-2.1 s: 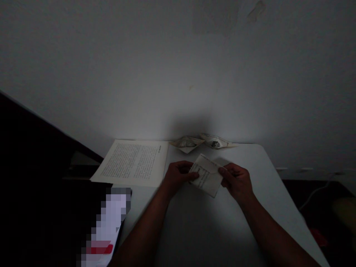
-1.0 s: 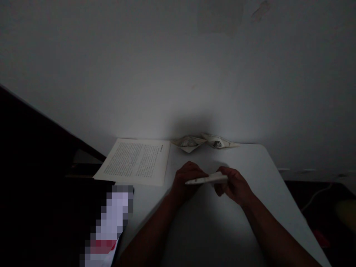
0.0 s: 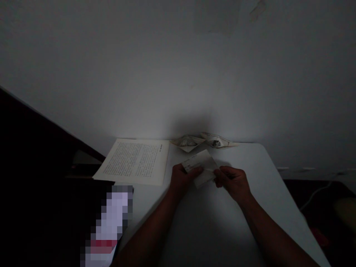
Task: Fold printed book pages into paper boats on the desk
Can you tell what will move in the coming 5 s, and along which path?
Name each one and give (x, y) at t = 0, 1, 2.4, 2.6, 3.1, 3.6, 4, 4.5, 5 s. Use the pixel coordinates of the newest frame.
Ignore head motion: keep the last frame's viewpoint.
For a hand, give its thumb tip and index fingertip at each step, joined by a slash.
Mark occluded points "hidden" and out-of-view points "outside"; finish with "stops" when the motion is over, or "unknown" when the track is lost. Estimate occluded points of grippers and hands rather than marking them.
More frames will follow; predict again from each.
folded printed book page: (201, 168) (203, 195) (209, 205) (207, 200) (204, 184) (202, 180) (203, 181) (203, 184) (206, 189)
left hand: (204, 168)/(201, 167) (201, 169)/(203, 171) (208, 181)/(205, 190) (205, 182)/(195, 186) (206, 179)/(201, 165) (203, 173)/(198, 173) (199, 166)/(193, 176) (198, 167)/(195, 173) (199, 172)/(192, 179)
right hand: (215, 171)/(217, 181) (216, 185)/(217, 189) (209, 186)/(217, 192) (210, 183)/(217, 191) (213, 176)/(218, 184) (212, 175)/(215, 182) (214, 173)/(216, 182) (214, 175)/(217, 183) (215, 175)/(220, 183)

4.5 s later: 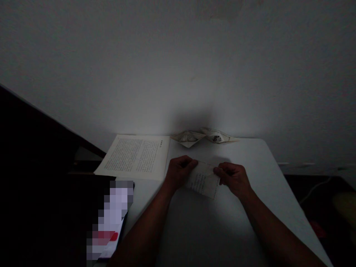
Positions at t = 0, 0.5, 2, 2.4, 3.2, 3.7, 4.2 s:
folded printed book page: (203, 179) (206, 183) (216, 182) (211, 177) (203, 178) (205, 174) (208, 174)
left hand: (198, 162)/(195, 168) (199, 166)/(192, 174) (202, 177)/(204, 174) (202, 163)/(194, 174) (208, 178)/(205, 175) (206, 175)/(204, 176) (204, 172)/(200, 176)
right hand: (214, 169)/(217, 177) (215, 170)/(220, 177) (222, 166)/(227, 173) (218, 166)/(222, 174) (212, 172)/(216, 179) (217, 167)/(219, 176) (220, 165)/(221, 171)

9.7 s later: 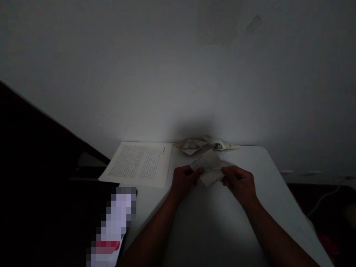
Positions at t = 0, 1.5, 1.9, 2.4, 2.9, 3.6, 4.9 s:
left hand: (202, 168)/(197, 180) (202, 168)/(197, 180) (201, 167)/(195, 179) (204, 171)/(198, 185) (206, 174)/(202, 186) (208, 177)/(203, 188) (213, 179)/(210, 182)

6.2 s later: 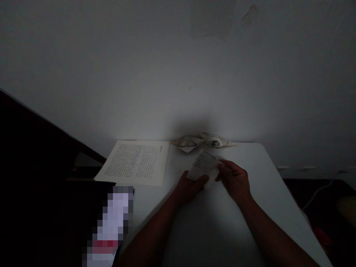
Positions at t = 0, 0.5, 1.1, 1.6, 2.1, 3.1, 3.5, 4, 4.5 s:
left hand: (208, 176)/(207, 181) (211, 178)/(211, 184) (212, 181)/(211, 184) (209, 179)/(211, 174) (209, 179)/(211, 171) (207, 174)/(204, 171) (206, 175)/(202, 180) (206, 175)/(201, 179) (208, 176)/(204, 176)
right hand: (219, 166)/(215, 162) (221, 165)/(214, 163) (219, 166)/(214, 163) (216, 168)/(214, 166) (217, 168)/(216, 169) (214, 171)/(211, 171) stops

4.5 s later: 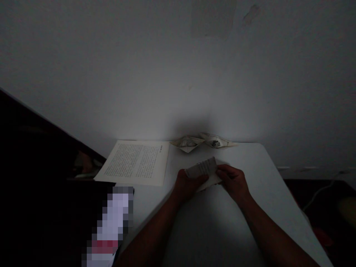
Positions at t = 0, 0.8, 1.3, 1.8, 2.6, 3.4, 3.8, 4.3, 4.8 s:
folded printed book page: (204, 174) (207, 179) (209, 181) stops
left hand: (208, 176)/(204, 176) (212, 183)/(207, 178) (212, 187)/(209, 184) (212, 188)/(205, 184) (215, 190)/(210, 183) (214, 185)/(210, 183) (211, 176)/(211, 184) (209, 177)/(211, 182) (210, 176)/(213, 182)
right hand: (216, 171)/(213, 170) (216, 170)/(215, 169) (217, 169)/(218, 167) (218, 170)/(220, 167) (219, 169)/(221, 167) (214, 172)/(218, 169) (218, 169)/(220, 167) (217, 170)/(218, 167) (216, 171)/(216, 166)

